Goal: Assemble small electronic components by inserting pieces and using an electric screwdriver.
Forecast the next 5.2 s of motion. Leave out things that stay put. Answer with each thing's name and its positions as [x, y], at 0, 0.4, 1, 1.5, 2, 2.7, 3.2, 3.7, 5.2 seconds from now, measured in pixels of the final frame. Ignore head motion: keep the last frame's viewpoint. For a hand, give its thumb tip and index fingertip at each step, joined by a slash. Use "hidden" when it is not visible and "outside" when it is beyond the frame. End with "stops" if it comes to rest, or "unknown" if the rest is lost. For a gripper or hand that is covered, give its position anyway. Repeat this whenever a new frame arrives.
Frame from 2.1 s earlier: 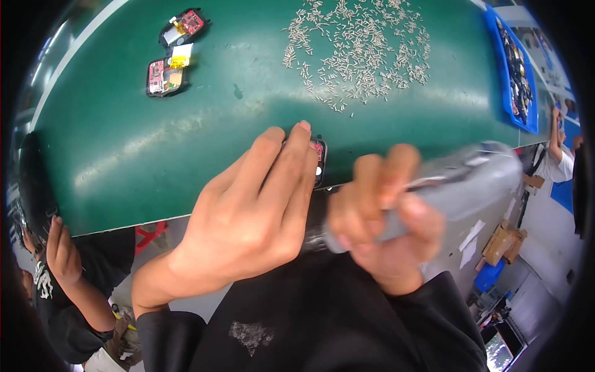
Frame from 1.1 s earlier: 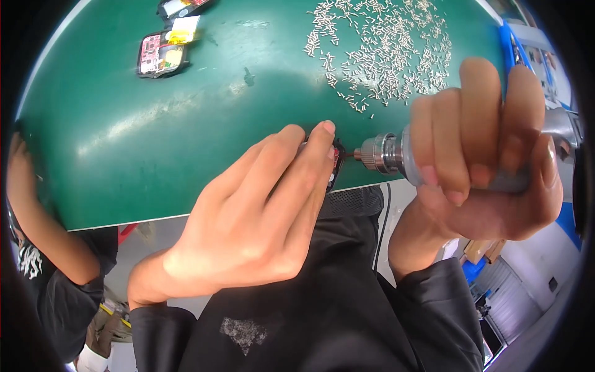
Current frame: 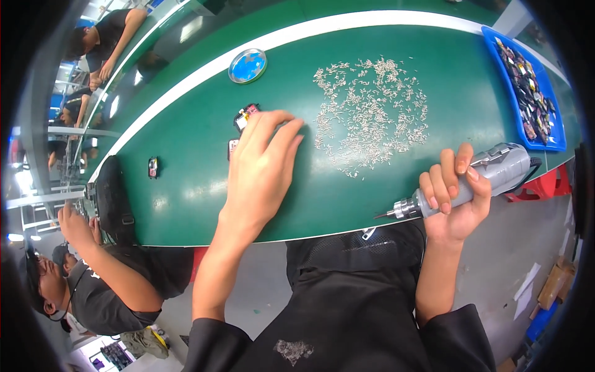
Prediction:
grey electric screwdriver: [465, 184] [472, 185] [457, 219] [440, 244] [442, 249] [473, 185] [475, 181] [477, 175] [383, 236]
black casing with red circuit board: hidden hidden hidden hidden hidden outside outside outside [313, 208]
small silver screw: hidden hidden [338, 233] [333, 255] [345, 247] hidden hidden hidden hidden
left hand: [292, 139]/[295, 119] [301, 127]/[305, 121] [329, 232]/[325, 228] [325, 249]/[332, 252] [339, 242]/[337, 246] [300, 149]/[299, 138] [395, 2]/outside outside [308, 243]/[310, 205]
right hand: [475, 170]/[465, 169] [469, 180]/[460, 180] [490, 205]/[482, 202] [491, 238]/[479, 221] [489, 246]/[478, 232] [482, 172]/[473, 173] [471, 176]/[461, 175] [467, 173]/[457, 173] [341, 240]/[339, 231]

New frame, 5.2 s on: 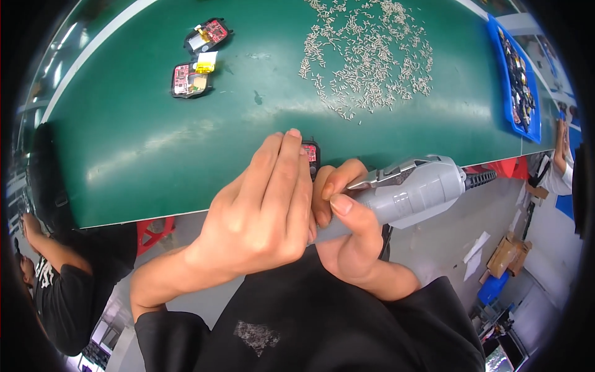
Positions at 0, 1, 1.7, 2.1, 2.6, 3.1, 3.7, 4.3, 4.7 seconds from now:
grey electric screwdriver: [395, 198] [424, 130] [417, 133] [426, 153] [426, 153] [423, 151] [419, 149] [429, 144] [422, 130]
small silver screw: hidden hidden hidden hidden hidden hidden hidden [311, 174] [311, 158]
left hand: [300, 210]/[288, 153] [279, 173]/[287, 158] [283, 177]/[288, 156] [290, 184]/[292, 153] [290, 180]/[292, 150] [290, 178]/[293, 151] [292, 182]/[292, 151] [299, 195]/[292, 155] [297, 197]/[289, 158]
right hand: [338, 202]/[334, 190] [501, 106]/[472, 97] [495, 117]/[471, 105] [514, 171]/[492, 136] [508, 170]/[485, 134] [506, 146]/[484, 124] [502, 132]/[476, 112] [510, 133]/[487, 107] [500, 111]/[472, 87]

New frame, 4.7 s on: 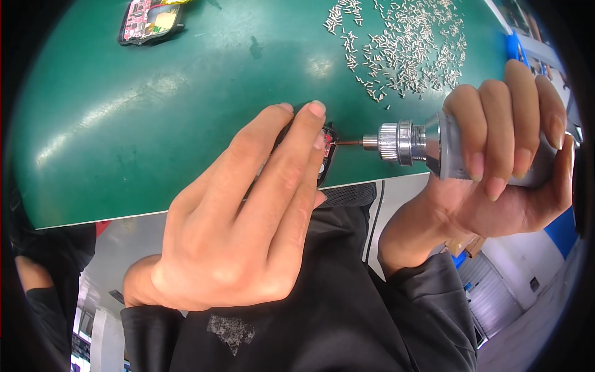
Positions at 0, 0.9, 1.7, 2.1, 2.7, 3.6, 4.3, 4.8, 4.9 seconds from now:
grey electric screwdriver: [488, 149] [547, 222] [488, 156] [492, 158] [492, 158] [492, 156] [496, 164] [501, 211] [502, 225]
small silver screw: hidden hidden hidden hidden hidden hidden [344, 162] [362, 236] [363, 233]
left hand: [299, 188]/[300, 139] [301, 185]/[314, 137] outside outside outside outside [322, 159]/[330, 164] [356, 238]/[365, 232] [362, 236]/[358, 229]
right hand: [568, 177]/[555, 140] [564, 256]/[529, 209] [506, 147]/[499, 144] [501, 149]/[497, 148] [503, 147]/[498, 148] [505, 145]/[498, 144] [517, 155]/[514, 154] unknown

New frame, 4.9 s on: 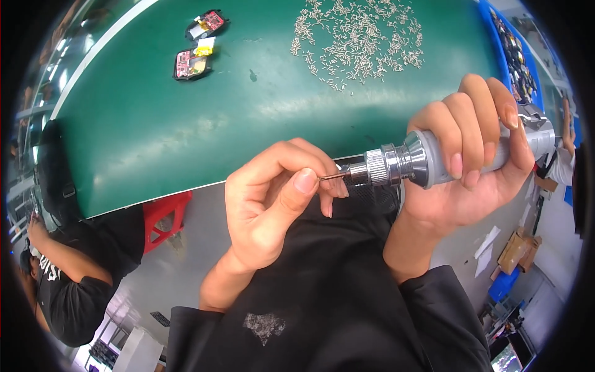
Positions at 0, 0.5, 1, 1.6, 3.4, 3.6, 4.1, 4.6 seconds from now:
grey electric screwdriver: [470, 153] [470, 159] [475, 115] [469, 111] [433, 108] [410, 89] [355, 73] [469, 95]
black casing with red circuit board: outside outside outside outside [306, 149] [312, 150] [317, 149] [231, 140]
small silver screw: [322, 179] hidden hidden hidden [300, 140] [295, 125] hidden hidden
left hand: [312, 173]/[324, 181] [328, 170]/[330, 181] [271, 67]/[263, 51] outside [270, 176]/[280, 138] [272, 172]/[283, 137] [271, 169]/[281, 135] [218, 166]/[220, 125]
right hand: [529, 139]/[512, 125] [521, 147]/[508, 132] [488, 104]/[477, 103] [468, 105]/[460, 104] [508, 66]/[470, 61] [478, 42]/[441, 42] [410, 18]/[389, 53] [491, 82]/[470, 74]

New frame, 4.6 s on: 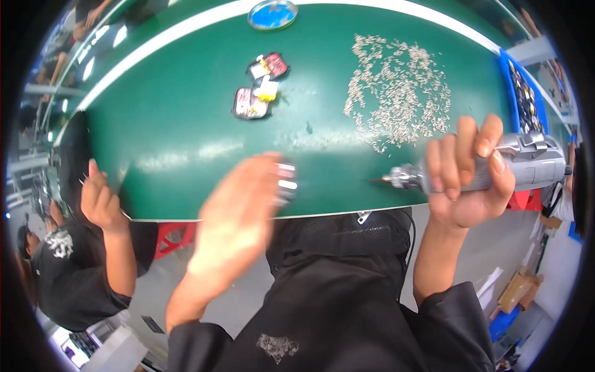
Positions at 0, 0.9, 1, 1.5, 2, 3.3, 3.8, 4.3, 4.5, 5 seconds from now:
grey electric screwdriver: [483, 170] [488, 186] [487, 187] [485, 189] [486, 189] [475, 221] [476, 233] [483, 190] [479, 180] [478, 175]
left hand: [261, 200]/[272, 165] [323, 113]/[336, 102] [325, 110]/[338, 101] [328, 110]/[338, 102] [326, 107]/[341, 100] [360, 227]/[362, 231] [362, 224]/[360, 231] [320, 144]/[311, 130] [307, 18]/[305, 18] outside
right hand: [502, 161]/[487, 153] [495, 177]/[490, 175] [494, 177]/[489, 177] [495, 175]/[490, 175] [498, 174]/[492, 173] [521, 212]/[513, 201] [515, 229]/[507, 218] [494, 174]/[485, 175] [485, 167]/[476, 167] [476, 168]/[466, 170]

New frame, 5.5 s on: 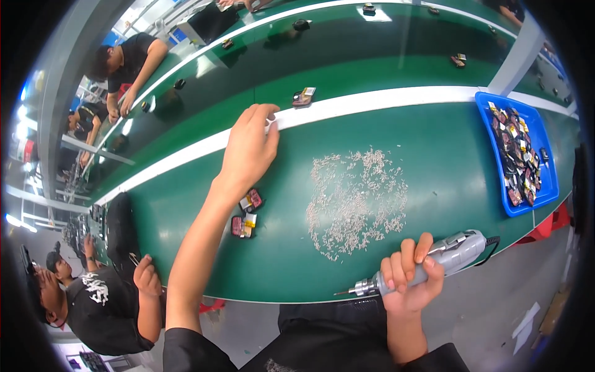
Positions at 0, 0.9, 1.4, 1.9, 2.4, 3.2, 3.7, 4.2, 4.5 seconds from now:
grey electric screwdriver: [430, 267] [427, 273] [419, 272] [419, 273] [368, 315] [364, 311] [371, 309] [370, 311] [363, 317]
black casing with red circuit board: [303, 97] [265, 219] [272, 285] [276, 289] [314, 291] [315, 290] [316, 291] [314, 297] [312, 288]
left hand: [273, 122]/[277, 111] [277, 235]/[294, 213] [271, 297]/[270, 267] [273, 290]/[279, 279] [304, 295]/[309, 283] [311, 296]/[307, 289] [311, 301]/[310, 289] [304, 304]/[306, 293] [302, 300]/[307, 285]
right hand: [430, 259]/[422, 259] [432, 260]/[423, 262] [436, 256]/[428, 257] [439, 256]/[431, 257] [347, 307]/[343, 304] [349, 302]/[347, 296] [348, 304]/[346, 297] [344, 305]/[344, 298] [336, 313]/[337, 309]

